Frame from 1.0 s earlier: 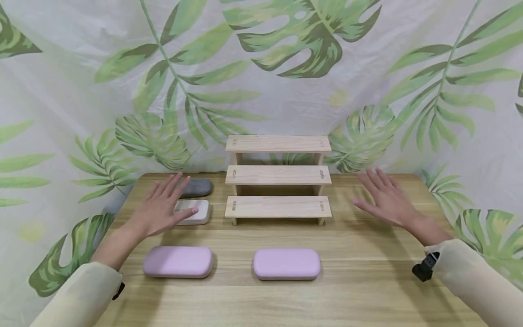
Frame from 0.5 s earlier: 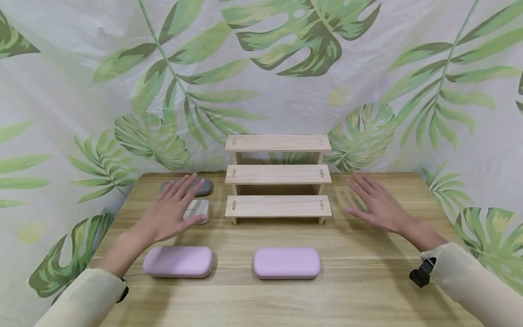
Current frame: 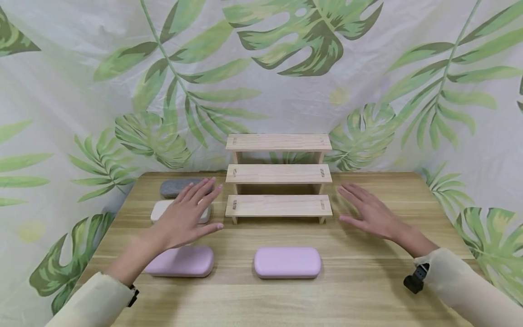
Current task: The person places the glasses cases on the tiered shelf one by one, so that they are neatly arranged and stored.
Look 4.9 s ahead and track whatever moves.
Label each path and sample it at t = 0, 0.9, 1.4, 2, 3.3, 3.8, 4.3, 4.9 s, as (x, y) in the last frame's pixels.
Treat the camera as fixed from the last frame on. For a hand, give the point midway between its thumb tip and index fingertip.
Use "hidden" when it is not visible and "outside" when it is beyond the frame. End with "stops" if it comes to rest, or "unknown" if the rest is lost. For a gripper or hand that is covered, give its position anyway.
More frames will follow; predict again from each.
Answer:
left hand: (214, 204) (242, 221) (258, 239) (267, 251) (280, 260) stops
right hand: (329, 203) (316, 211) (314, 209) stops

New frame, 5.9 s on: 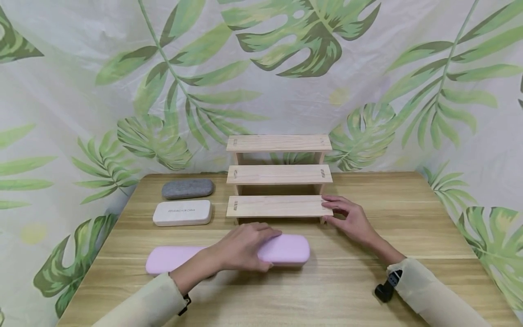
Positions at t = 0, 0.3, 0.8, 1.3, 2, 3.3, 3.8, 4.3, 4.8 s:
pink glasses case: (277, 250) (272, 241) (271, 225) (264, 210) (262, 190) (276, 166) (284, 160) (294, 154) (301, 148)
left hand: (266, 247) (262, 239) (259, 223) (253, 208) (250, 189) (264, 167) (272, 160) (281, 153) (289, 148)

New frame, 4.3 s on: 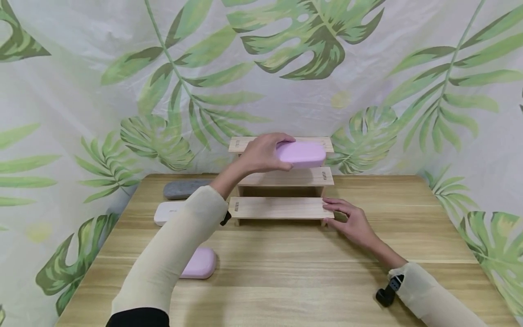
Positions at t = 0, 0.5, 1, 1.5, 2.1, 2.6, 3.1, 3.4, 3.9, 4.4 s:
pink glasses case: (296, 155) (304, 150) (311, 146) (316, 144) (318, 142) (320, 142) (319, 142) (318, 141) stops
left hand: (284, 155) (291, 150) (300, 146) (305, 143) (307, 142) (310, 141) (307, 139) (306, 139) (304, 137) (297, 134)

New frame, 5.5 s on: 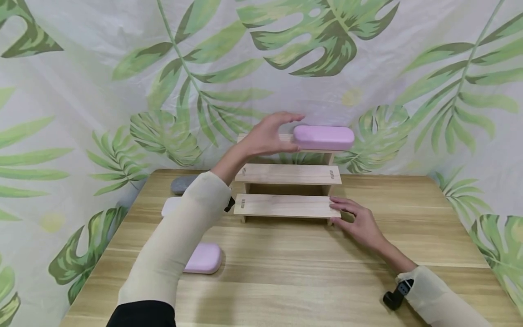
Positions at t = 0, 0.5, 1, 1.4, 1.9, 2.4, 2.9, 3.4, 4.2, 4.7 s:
left hand: (291, 133) (284, 143) (275, 154) (262, 165) (248, 180) (237, 197) (232, 210) (221, 222) (206, 237) (199, 247)

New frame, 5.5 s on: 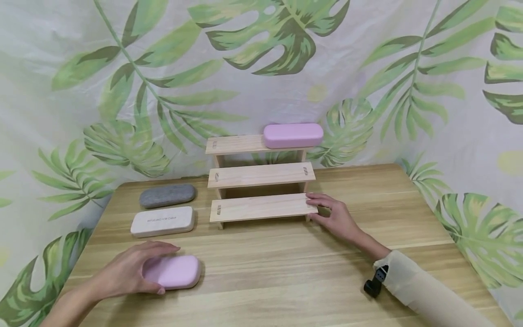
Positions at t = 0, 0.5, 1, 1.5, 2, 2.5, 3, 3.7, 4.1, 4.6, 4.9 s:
pink glasses case: (163, 273) (163, 273) (163, 273) (162, 274) (162, 274) (161, 274) (162, 269) (160, 260) (158, 254) (160, 249) (158, 246)
left hand: (165, 269) (166, 272) (164, 274) (165, 273) (165, 272) (163, 273) (164, 267) (161, 256) (159, 252) (160, 247) (158, 243)

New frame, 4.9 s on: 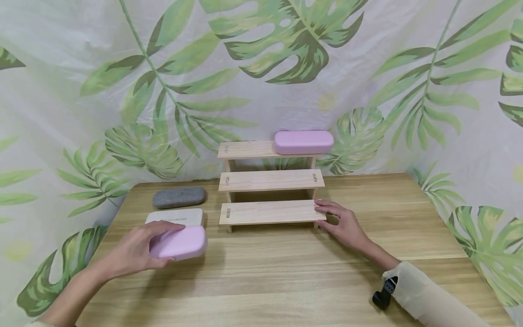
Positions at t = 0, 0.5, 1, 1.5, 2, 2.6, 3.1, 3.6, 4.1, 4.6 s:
pink glasses case: (171, 244) (170, 235) (172, 222) (175, 211) (176, 200) (181, 191) (188, 183) (197, 173) (205, 165) (213, 159)
left hand: (170, 242) (167, 232) (171, 221) (173, 209) (174, 200) (177, 190) (184, 182) (192, 171) (199, 164) (210, 158)

